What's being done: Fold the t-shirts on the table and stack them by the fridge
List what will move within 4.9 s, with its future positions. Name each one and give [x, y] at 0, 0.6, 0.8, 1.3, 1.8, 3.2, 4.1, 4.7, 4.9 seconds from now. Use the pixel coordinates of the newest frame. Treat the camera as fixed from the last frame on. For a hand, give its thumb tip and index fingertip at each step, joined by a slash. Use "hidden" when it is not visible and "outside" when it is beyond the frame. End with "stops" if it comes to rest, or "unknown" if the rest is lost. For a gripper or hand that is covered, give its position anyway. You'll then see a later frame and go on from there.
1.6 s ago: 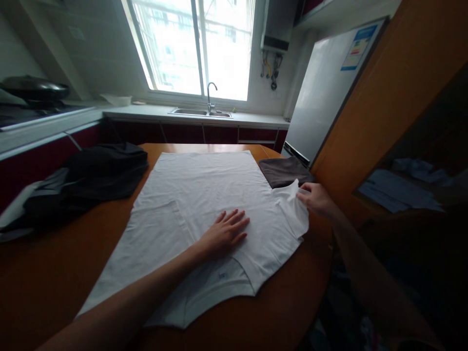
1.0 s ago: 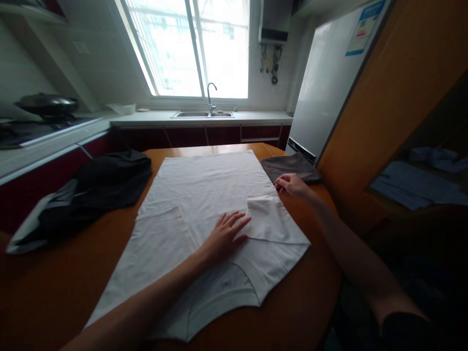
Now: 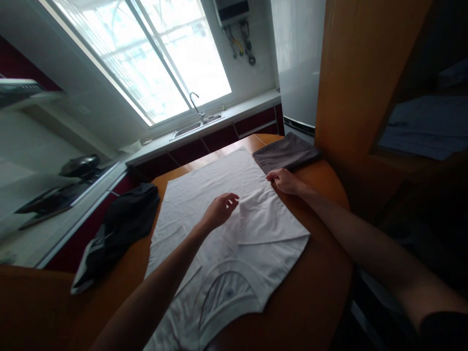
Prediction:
left hand: [237, 203]/[240, 203] [244, 190]/[243, 189] [246, 191]/[248, 186] [242, 244]/[251, 245] [238, 243]/[248, 245] [254, 203]/[254, 190] [204, 201]/[207, 190] [180, 252]/[180, 238] [178, 252]/[177, 237]
right hand: [274, 180]/[265, 181] [275, 179]/[266, 180] [275, 178]/[266, 180] [271, 182]/[264, 182] [274, 178]/[268, 179] [265, 214]/[269, 196] [262, 200]/[261, 184] [251, 207]/[254, 193] [255, 203]/[258, 189]

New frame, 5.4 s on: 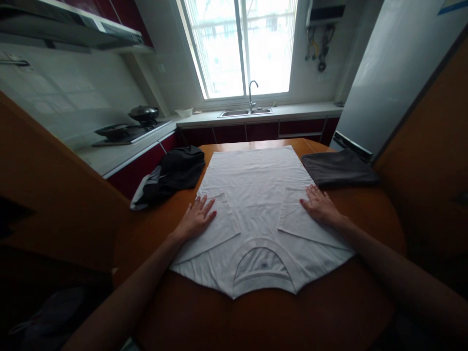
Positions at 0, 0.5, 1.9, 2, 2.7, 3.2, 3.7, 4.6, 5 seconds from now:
white t-shirt: [254, 196] [254, 196] [254, 207] [253, 206] [254, 201] [254, 200] [254, 210] [253, 198] [251, 193]
left hand: [214, 211]/[213, 200] [215, 231]/[219, 213] [167, 291]/[179, 288] [167, 290]/[178, 288] [185, 241]/[185, 243] [180, 248]/[183, 242] [168, 278]/[172, 272] [190, 202]/[189, 201] [196, 200]/[195, 203]
right hand: [302, 199]/[306, 188] [305, 214]/[302, 199] [348, 278]/[338, 272] [348, 276]/[339, 275] [326, 226]/[325, 232] [332, 230]/[333, 234] [348, 250]/[346, 252] [308, 180]/[310, 182] [304, 184]/[307, 188]

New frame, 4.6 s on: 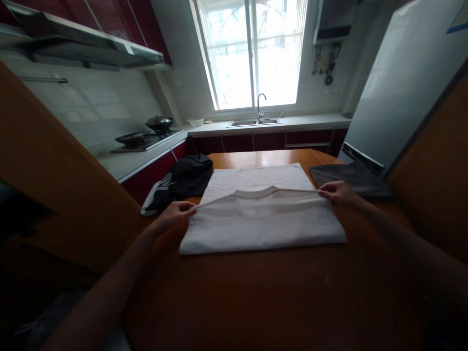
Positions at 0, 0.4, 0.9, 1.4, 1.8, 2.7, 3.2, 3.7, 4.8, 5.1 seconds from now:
white t-shirt: [260, 209] [259, 201] stops
left hand: [199, 210]/[198, 209] [205, 208]/[203, 210] [205, 202]/[202, 205] [242, 210]/[244, 199] [258, 224]/[261, 207] [262, 229]/[265, 213] [223, 212]/[222, 202] [234, 221]/[235, 208] [248, 239]/[253, 220] [229, 216]/[231, 204]
right hand: [317, 192]/[319, 195] [313, 197]/[316, 200] [313, 191]/[315, 194] [276, 206]/[275, 195] [267, 218]/[265, 204] [294, 207]/[298, 196] [301, 208]/[306, 199] [291, 216]/[291, 204] [281, 225]/[278, 210] [295, 209]/[295, 196]

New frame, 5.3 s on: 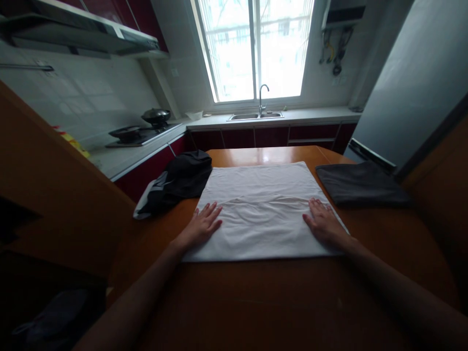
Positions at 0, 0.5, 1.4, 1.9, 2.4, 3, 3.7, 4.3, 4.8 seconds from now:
white t-shirt: [263, 210] [263, 210] [263, 210] [263, 210] [263, 210] [261, 212] [264, 216] [266, 248] [278, 283]
left hand: [220, 220]/[221, 208] [225, 223]/[227, 210] [197, 261]/[206, 236] [196, 261]/[205, 236] [196, 261]/[204, 236] [179, 260]/[197, 253] [182, 256]/[196, 252] [159, 292]/[166, 291] [129, 308]/[143, 295]
right hand: [306, 214]/[309, 201] [303, 217]/[304, 204] [325, 251]/[313, 230] [329, 255]/[316, 232] [329, 255]/[317, 232] [348, 253]/[334, 247] [345, 246]/[339, 249] [383, 281]/[379, 287] [421, 273]/[425, 276]

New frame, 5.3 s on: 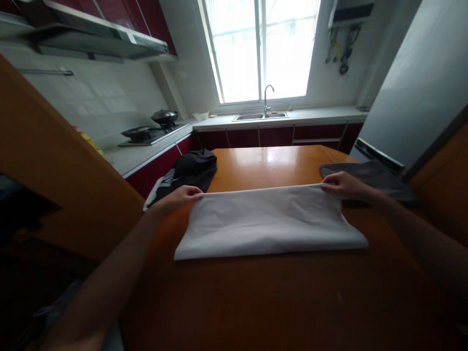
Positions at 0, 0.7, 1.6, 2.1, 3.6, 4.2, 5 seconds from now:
white t-shirt: [269, 222] [263, 212] [269, 241] stops
left hand: [207, 199]/[205, 200] [214, 195]/[211, 197] [265, 211]/[263, 199] [253, 204]/[250, 194] [267, 220]/[266, 206] [260, 213]/[258, 201] [266, 216]/[265, 203]
right hand: [320, 188]/[324, 192] [314, 190]/[315, 191] [303, 198]/[307, 188] [295, 202]/[297, 192] [273, 225]/[271, 209] [281, 219]/[280, 203] [321, 199]/[325, 204]

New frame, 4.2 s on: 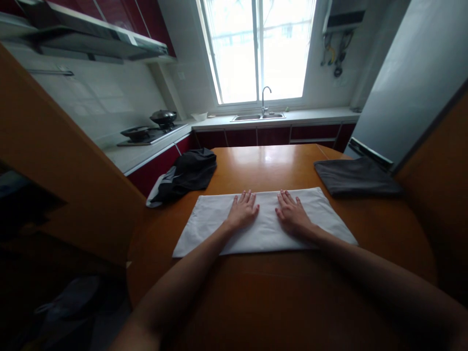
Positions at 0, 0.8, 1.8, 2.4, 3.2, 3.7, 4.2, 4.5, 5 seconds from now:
white t-shirt: [265, 222] [266, 220] [266, 219] [268, 214] [228, 230] [205, 230] [194, 235] [199, 232] [211, 229]
left hand: [258, 206]/[256, 195] [263, 207]/[263, 196] [284, 220]/[282, 204] [291, 203]/[290, 191] [244, 178]/[241, 158] [200, 220]/[202, 203] [195, 225]/[198, 205] [194, 229]/[199, 209] [195, 231]/[197, 216]
right hand: [278, 210]/[277, 196] [314, 191]/[318, 196] [314, 193]/[312, 185] [302, 193]/[298, 188] [284, 196]/[275, 188] [246, 256]/[231, 235] [248, 251]/[233, 241] unknown

